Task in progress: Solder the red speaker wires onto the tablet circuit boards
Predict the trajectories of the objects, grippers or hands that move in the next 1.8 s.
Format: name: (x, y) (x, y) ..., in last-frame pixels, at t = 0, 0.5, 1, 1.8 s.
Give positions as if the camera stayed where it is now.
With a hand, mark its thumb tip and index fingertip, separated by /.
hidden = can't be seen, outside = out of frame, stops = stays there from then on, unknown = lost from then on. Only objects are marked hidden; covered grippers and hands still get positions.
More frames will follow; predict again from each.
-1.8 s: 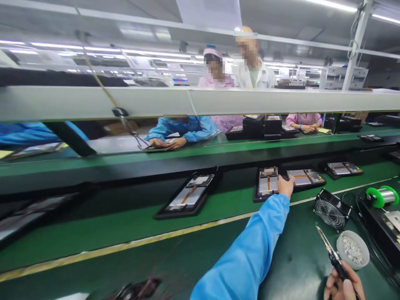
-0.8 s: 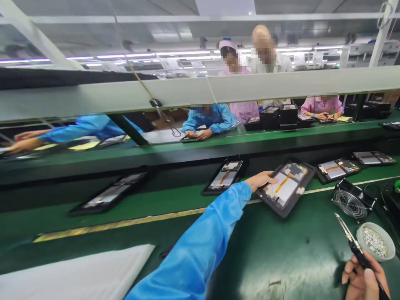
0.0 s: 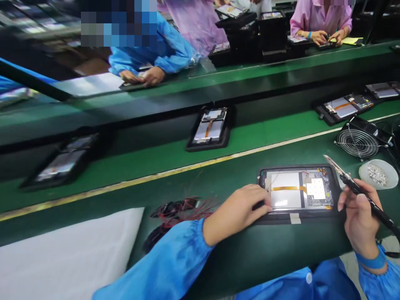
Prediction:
soldering iron: (356, 188) (338, 213) (325, 211) (346, 235)
left hand: (273, 207)/(270, 211) (303, 206)/(305, 208) (301, 206)/(304, 208) (293, 199)/(297, 206)
right hand: (358, 193)/(354, 184) (322, 208)/(327, 196) (311, 207)/(311, 194) (358, 257)/(355, 240)

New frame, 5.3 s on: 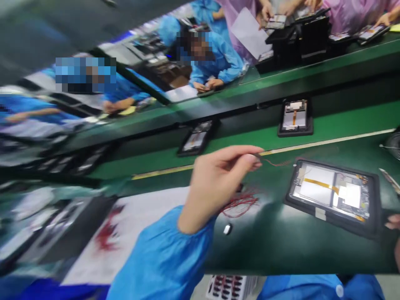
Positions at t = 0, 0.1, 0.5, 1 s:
soldering iron: hidden hidden outside (376, 215)
small speaker with red wires: (255, 157) (293, 168) (295, 171) (296, 174)
left hand: (251, 157)/(255, 154) (287, 165)/(293, 165) (317, 190)/(323, 187) (333, 195)/(333, 198)

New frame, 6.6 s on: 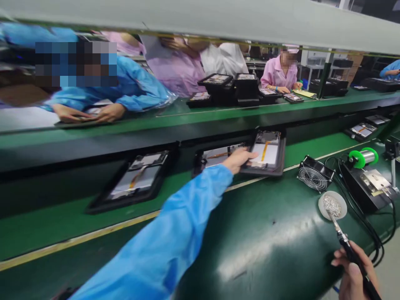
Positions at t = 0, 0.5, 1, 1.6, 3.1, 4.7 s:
soldering iron: (346, 243) (324, 239) (304, 231) (278, 256) (307, 267) hidden
open tablet in black tray: (265, 152) (258, 232) (257, 231) (254, 235) stops
left hand: (264, 152)/(263, 154) (243, 229)/(249, 220) (240, 266)/(239, 275) (256, 254)/(256, 262) (256, 246)/(259, 254) (257, 244)/(259, 253)
right hand: (349, 259)/(347, 246) (325, 252)/(327, 237) (300, 235)/(301, 222) (267, 258)/(266, 241) (318, 282)/(311, 269) unknown

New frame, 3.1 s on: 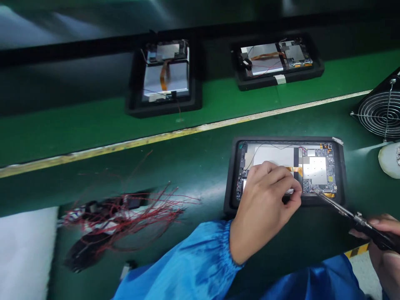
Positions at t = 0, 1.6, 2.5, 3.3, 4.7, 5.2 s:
small speaker with red wires: (127, 270) (127, 270) (127, 270) (127, 270) hidden (217, 264)
left hand: (292, 187)/(298, 196) (293, 185)/(298, 195) (295, 185)/(298, 194) (296, 185)/(298, 196) (118, 267)/(107, 275) (225, 275)/(237, 274)

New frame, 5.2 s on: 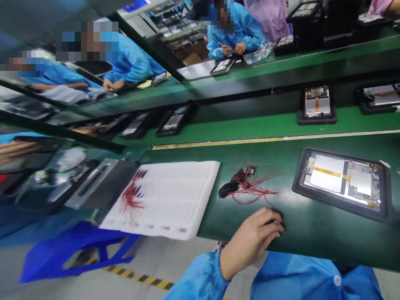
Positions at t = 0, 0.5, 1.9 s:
soldering iron: hidden outside (377, 194)
small speaker with red wires: (277, 220) hidden (313, 157)
left hand: (282, 229)/(287, 234) (308, 182)/(318, 185) (348, 184)/(351, 188)

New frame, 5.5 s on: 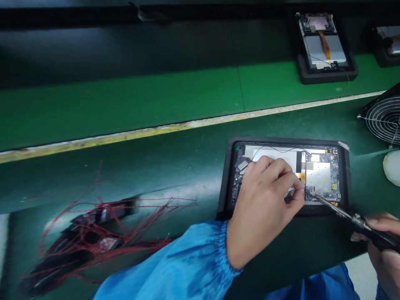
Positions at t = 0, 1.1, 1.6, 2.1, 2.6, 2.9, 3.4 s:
soldering iron: (361, 224) (381, 204) (384, 203) (387, 202) (390, 201) (390, 203) (377, 229)
open tablet in black tray: (286, 177) (247, 60) (279, 31) stops
open tablet in black tray: (322, 43) (322, 43) (333, 49) (282, 150) (288, 186) stops
left hand: (293, 182)/(296, 194) (269, 102)/(272, 80) (333, 42)/(319, 37) (268, 108)/(266, 107) (211, 215)/(215, 206) (238, 244)/(250, 240) (300, 228)/(304, 227)
right hand: (379, 254)/(371, 226) (391, 226)/(384, 210) unknown

